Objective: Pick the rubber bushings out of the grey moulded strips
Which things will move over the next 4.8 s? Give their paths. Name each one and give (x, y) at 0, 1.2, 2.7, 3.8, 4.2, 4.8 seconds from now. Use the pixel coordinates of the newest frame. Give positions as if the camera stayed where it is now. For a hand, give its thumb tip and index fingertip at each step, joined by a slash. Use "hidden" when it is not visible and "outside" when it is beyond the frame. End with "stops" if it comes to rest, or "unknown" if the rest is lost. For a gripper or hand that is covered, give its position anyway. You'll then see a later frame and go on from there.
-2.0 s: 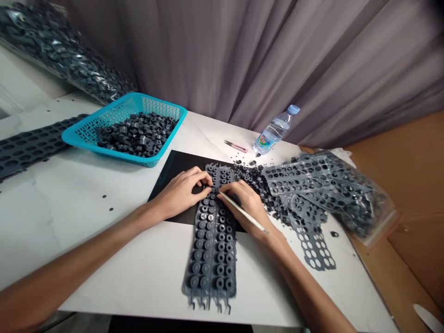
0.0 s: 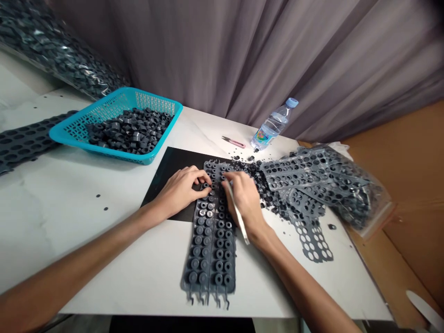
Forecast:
grey moulded strip of rubber bushings: (213, 220) (212, 217) (212, 210) (213, 211) (214, 211) (212, 203)
long white pick tool: (237, 213) (239, 217) (232, 216) (241, 217) (235, 223) (260, 199)
right hand: (226, 183)/(224, 176) (214, 200)/(215, 194) (206, 200)/(208, 194) (214, 202)/(215, 198) (213, 196)/(211, 187) (246, 180)/(244, 175)

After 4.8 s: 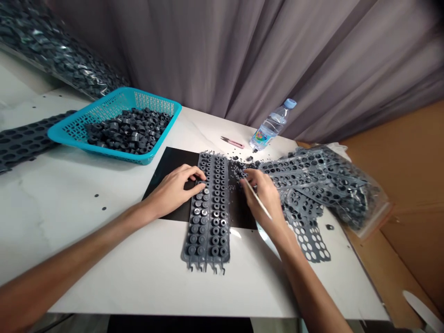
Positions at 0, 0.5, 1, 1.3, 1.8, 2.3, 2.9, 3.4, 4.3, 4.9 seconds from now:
long white pick tool: (258, 199) (237, 216) (233, 214) (262, 197) (239, 218) (238, 219) (256, 199) (231, 219) (248, 200) (232, 216)
left hand: (204, 185)/(204, 182) (203, 193)/(204, 188) (204, 192)/(204, 188) (205, 189)/(205, 185) (199, 195)/(198, 191) (204, 196)/(205, 191) (205, 197)/(204, 191) (199, 194)/(197, 191) stops
right hand: (245, 180)/(243, 175) (211, 202)/(212, 198) (224, 184)/(223, 177) (250, 177)/(251, 168) (212, 204)/(211, 202) (211, 204)/(210, 200) (247, 181)/(245, 174) (205, 203)/(205, 200) (236, 179)/(235, 173) (204, 204)/(206, 201)

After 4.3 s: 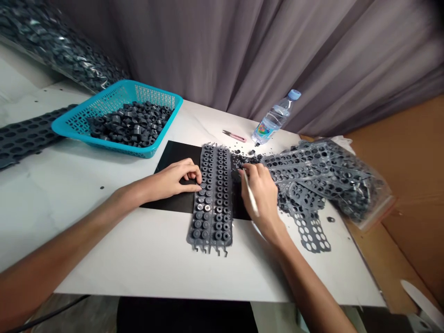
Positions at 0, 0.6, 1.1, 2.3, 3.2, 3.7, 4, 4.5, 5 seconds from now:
grey moulded strip of rubber bushings: (214, 193) (214, 193) (213, 193) (213, 190) (214, 190) (215, 191) (216, 191) (214, 182) (214, 182)
long white pick tool: (250, 192) (234, 207) (232, 209) (236, 212) (254, 207) (243, 217) (237, 226) (252, 208) (239, 214)
left hand: (203, 188)/(200, 184) (204, 186)/(201, 184) (203, 187)/(201, 184) (202, 188)/(202, 187) (204, 187)/(203, 186) (209, 191)/(208, 188) (210, 192)/(208, 189) (209, 181)/(206, 182) (207, 189)/(209, 185)
right hand: (239, 171)/(238, 166) (207, 196)/(209, 193) (208, 193)/(207, 188) (208, 199)/(210, 195) (235, 185)/(234, 175) (214, 199)/(217, 195) (217, 192)/(216, 186) (232, 185)/(232, 178) (214, 198)/(213, 194)

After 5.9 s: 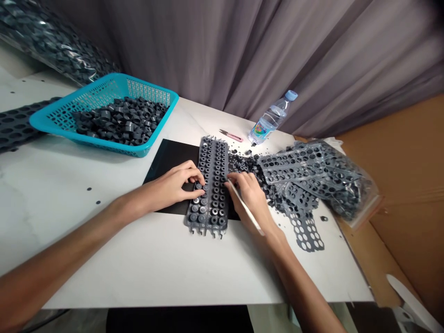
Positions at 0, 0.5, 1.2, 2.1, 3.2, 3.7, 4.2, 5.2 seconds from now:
long white pick tool: (245, 205) (239, 216) (237, 219) (248, 211) (229, 213) (230, 218) (225, 224) (230, 218)
left hand: (206, 191)/(204, 186) (205, 189)/(203, 186) (204, 189)/(204, 186) (206, 189)/(204, 186) (197, 188)/(196, 184) (199, 188)/(195, 185) (198, 188)/(196, 185) (196, 183)/(187, 181)
right hand: (226, 183)/(225, 178) (211, 198)/(210, 191) (208, 200)/(210, 193) (224, 185)/(221, 177) (202, 196)/(203, 192) (202, 197)/(205, 194) (204, 192)/(203, 185) (203, 197)/(205, 194)

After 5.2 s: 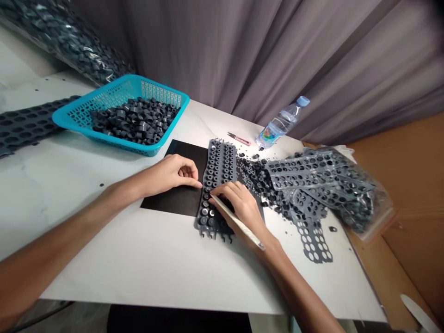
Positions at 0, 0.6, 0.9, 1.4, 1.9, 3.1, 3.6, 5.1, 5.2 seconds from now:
long white pick tool: (238, 222) (236, 225) (233, 221) (251, 222) (243, 226) (253, 230) (242, 239) (250, 214) (261, 211)
left hand: (205, 185)/(196, 183) (207, 190)/(205, 187) (207, 191)/(206, 188) (206, 198)/(205, 194) (203, 198)/(203, 194) (212, 198)/(213, 194) (214, 199)/(213, 196) (216, 196)/(215, 193) (217, 194)/(215, 192)
right hand: (211, 199)/(213, 197) (213, 197)/(210, 190) (226, 185)/(225, 177) (223, 200)/(221, 196) (214, 206)/(214, 203) (223, 208)/(223, 206) (221, 201)/(220, 195) (245, 185)/(243, 177) (253, 184)/(252, 177)

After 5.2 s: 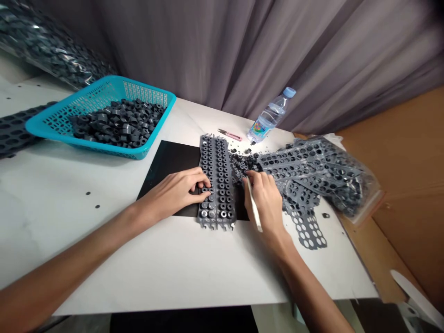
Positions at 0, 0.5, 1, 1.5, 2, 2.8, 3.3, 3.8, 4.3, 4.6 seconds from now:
long white pick tool: (254, 204) (244, 217) (243, 219) (244, 220) (237, 227) (246, 219) (245, 221) (241, 223) (256, 202) (241, 216)
right hand: (244, 179)/(243, 172) (216, 197)/(217, 194) (214, 199)/(216, 195) (215, 199)/(219, 197) (213, 194)/(214, 187) (217, 200)/(218, 197) (216, 200)/(217, 195) (215, 197)/(213, 189) (244, 178)/(245, 172) (216, 193)/(216, 190)

